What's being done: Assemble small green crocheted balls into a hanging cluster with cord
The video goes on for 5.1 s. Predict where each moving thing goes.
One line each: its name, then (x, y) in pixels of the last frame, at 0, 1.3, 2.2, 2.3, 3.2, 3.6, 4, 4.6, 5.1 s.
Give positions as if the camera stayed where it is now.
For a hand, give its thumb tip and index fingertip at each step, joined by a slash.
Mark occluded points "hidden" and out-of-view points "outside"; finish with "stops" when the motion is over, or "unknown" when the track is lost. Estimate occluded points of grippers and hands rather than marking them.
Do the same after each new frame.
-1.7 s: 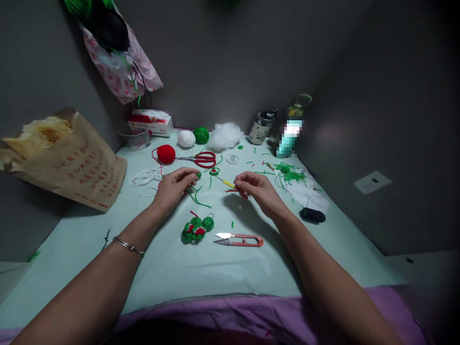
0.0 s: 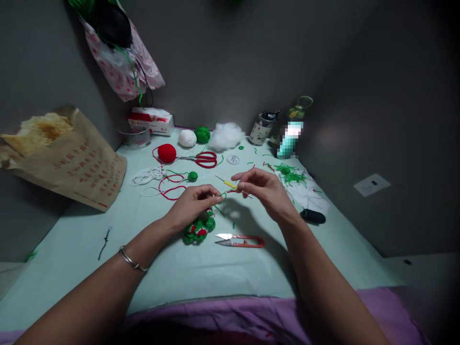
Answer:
yellow crochet hook: (229, 183) hidden (245, 180) stops
small red-green crocheted piece with yarn tail: (231, 190) (198, 182) (207, 202) (208, 203) (200, 201) (201, 202) (204, 209) hidden hidden
metal yarn needle: hidden (207, 196) (218, 190) (219, 191) (213, 183) hidden hidden hidden hidden
loose green yarn strand: (218, 208) (198, 197) (228, 190) (227, 194) (248, 181) (254, 176) stops
left hand: (225, 198)/(219, 202) (203, 172)/(199, 176) (220, 189)/(218, 192) (221, 189)/(219, 193) (215, 183)/(213, 187) (214, 185)/(212, 188) (219, 187)/(216, 187) (223, 188)/(224, 192) (221, 192)/(227, 189)
right hand: (236, 185)/(240, 186) (213, 193)/(216, 193) (232, 190)/(235, 192) (226, 192)/(230, 195) unknown

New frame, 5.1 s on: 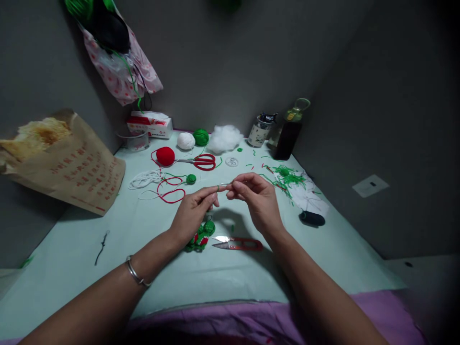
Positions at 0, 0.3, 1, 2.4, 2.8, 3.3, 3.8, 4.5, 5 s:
left hand: (219, 195)/(225, 192) (216, 196)/(226, 187) (213, 199)/(225, 184) (212, 200)/(226, 188) (213, 199)/(223, 188) (209, 200)/(221, 188) (207, 202)/(220, 190) (216, 194)/(212, 194) (210, 195)/(204, 197)
right hand: (234, 182)/(235, 183) (224, 190)/(222, 190) (223, 195)/(222, 199) stops

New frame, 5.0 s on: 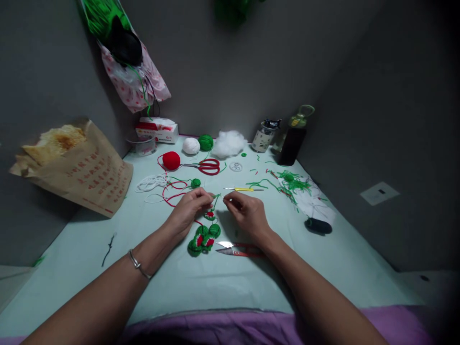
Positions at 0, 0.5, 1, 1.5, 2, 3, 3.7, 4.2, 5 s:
green and red crocheted ball cluster: (203, 240) (203, 240) (203, 240) (203, 240) (204, 243) (215, 204) (222, 210) (227, 207) (219, 197)
small red-green crocheted piece with yarn tail: (210, 215) (214, 209) (214, 219) (215, 218) (236, 221) (228, 222) (226, 223) (228, 231) (225, 215)
metal yarn needle: (218, 195) (216, 191) (230, 190) (237, 186) (245, 181) (227, 191) (231, 188) stops
left hand: (215, 200)/(209, 201) (213, 193)/(208, 195) (225, 205)/(221, 209) (222, 195)/(224, 207) (221, 232)/(222, 219) (213, 184)/(212, 186) (225, 204)/(217, 202) (222, 196)/(218, 199) (217, 193)/(220, 186)
right hand: (227, 202)/(225, 206) (226, 200)/(224, 203) (237, 190)/(238, 190) (230, 197)/(230, 199) (242, 185)/(244, 191) (228, 200)/(227, 197) (230, 196)/(231, 201) (237, 191)/(237, 194) (235, 195)/(236, 197)

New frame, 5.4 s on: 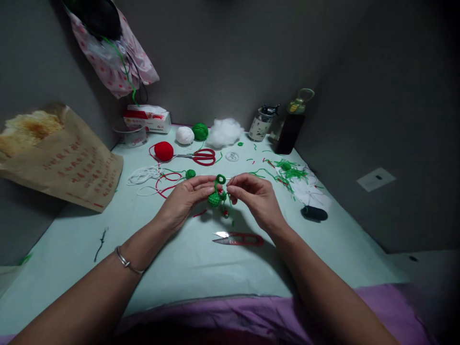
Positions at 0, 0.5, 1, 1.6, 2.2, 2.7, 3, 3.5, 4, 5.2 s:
green and red crocheted ball cluster: (216, 193) (216, 197) (215, 198) (215, 199) (215, 199) (215, 199) (215, 199) (214, 199) (209, 197) (220, 211)
small red-green crocheted piece with yarn tail: (226, 213) (220, 214) (220, 214) (220, 214) (219, 215) (219, 215) (219, 214) (216, 216) (215, 213) hidden
left hand: (217, 187)/(218, 179) (219, 189)/(218, 182) (219, 187)/(219, 182) (219, 186)/(219, 183) (218, 188)/(219, 184) (218, 188)/(218, 184) (219, 189)/(217, 185) (218, 187)/(213, 184) (217, 185)/(207, 186) (228, 202)/(229, 204)
right hand: (227, 188)/(230, 189) (223, 191)/(225, 191) (225, 190)/(225, 190) (225, 190)/(224, 192) (225, 190)/(223, 193) (227, 190)/(220, 192) (226, 191)/(219, 193) (227, 187)/(227, 194) (221, 193)/(220, 200) (222, 195)/(219, 199)

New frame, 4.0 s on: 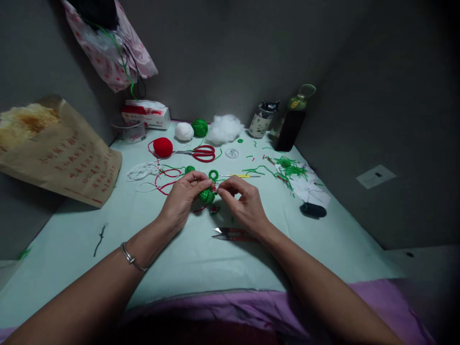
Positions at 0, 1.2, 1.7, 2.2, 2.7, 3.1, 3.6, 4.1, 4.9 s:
green and red crocheted ball cluster: (208, 193) (220, 207) (226, 217) (230, 218) (218, 197) (219, 197) (216, 208) (220, 208) (230, 219)
small red-green crocheted piece with yarn tail: (214, 209) hidden (220, 218) (229, 207) (220, 196) (219, 189) (218, 196) (220, 203) hidden
left hand: (216, 181)/(207, 182) (227, 198)/(228, 200) (231, 206)/(233, 211) (233, 206)/(236, 202) (221, 198)/(217, 190) (226, 192)/(221, 187) (224, 191)/(226, 187) (224, 197)/(221, 187) (237, 217)/(245, 204)
right hand: (221, 189)/(220, 196) (221, 191)/(218, 195) (240, 170)/(238, 179) (251, 164)/(249, 171) (242, 171)/(243, 173) (241, 174)/(238, 164) (243, 171)/(243, 168) (241, 172)/(243, 171) (242, 180)/(240, 179)

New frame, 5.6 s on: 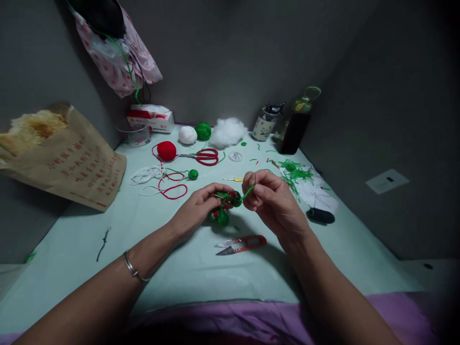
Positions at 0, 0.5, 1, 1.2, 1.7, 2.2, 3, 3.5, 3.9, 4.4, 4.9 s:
green and red crocheted ball cluster: (224, 206) (221, 201) (231, 231) (223, 217) (213, 203) (210, 202) (212, 203) (217, 205) (216, 208) (215, 219) (215, 219)
metal yarn needle: hidden hidden (246, 173) (251, 170) (229, 181) (222, 189) (223, 193) (220, 188) (217, 183) (231, 195) hidden
left hand: (227, 201)/(234, 193) (226, 192)/(225, 182) (238, 228)/(241, 220) (232, 202)/(228, 199) (217, 180)/(217, 184) (216, 179)/(214, 183) (220, 188)/(216, 184) (225, 191)/(220, 190) (228, 192)/(223, 193) (233, 203)/(230, 209) (233, 202)/(230, 211)
right hand: (253, 186)/(253, 187) (244, 186)/(244, 187) (246, 182)/(248, 179) (249, 181)/(251, 179) (236, 188)/(235, 186) (231, 192)/(224, 193) (229, 193)/(224, 195) (221, 194)/(226, 197) (223, 194)/(224, 184) (230, 190)/(232, 195) (236, 179)/(237, 185)

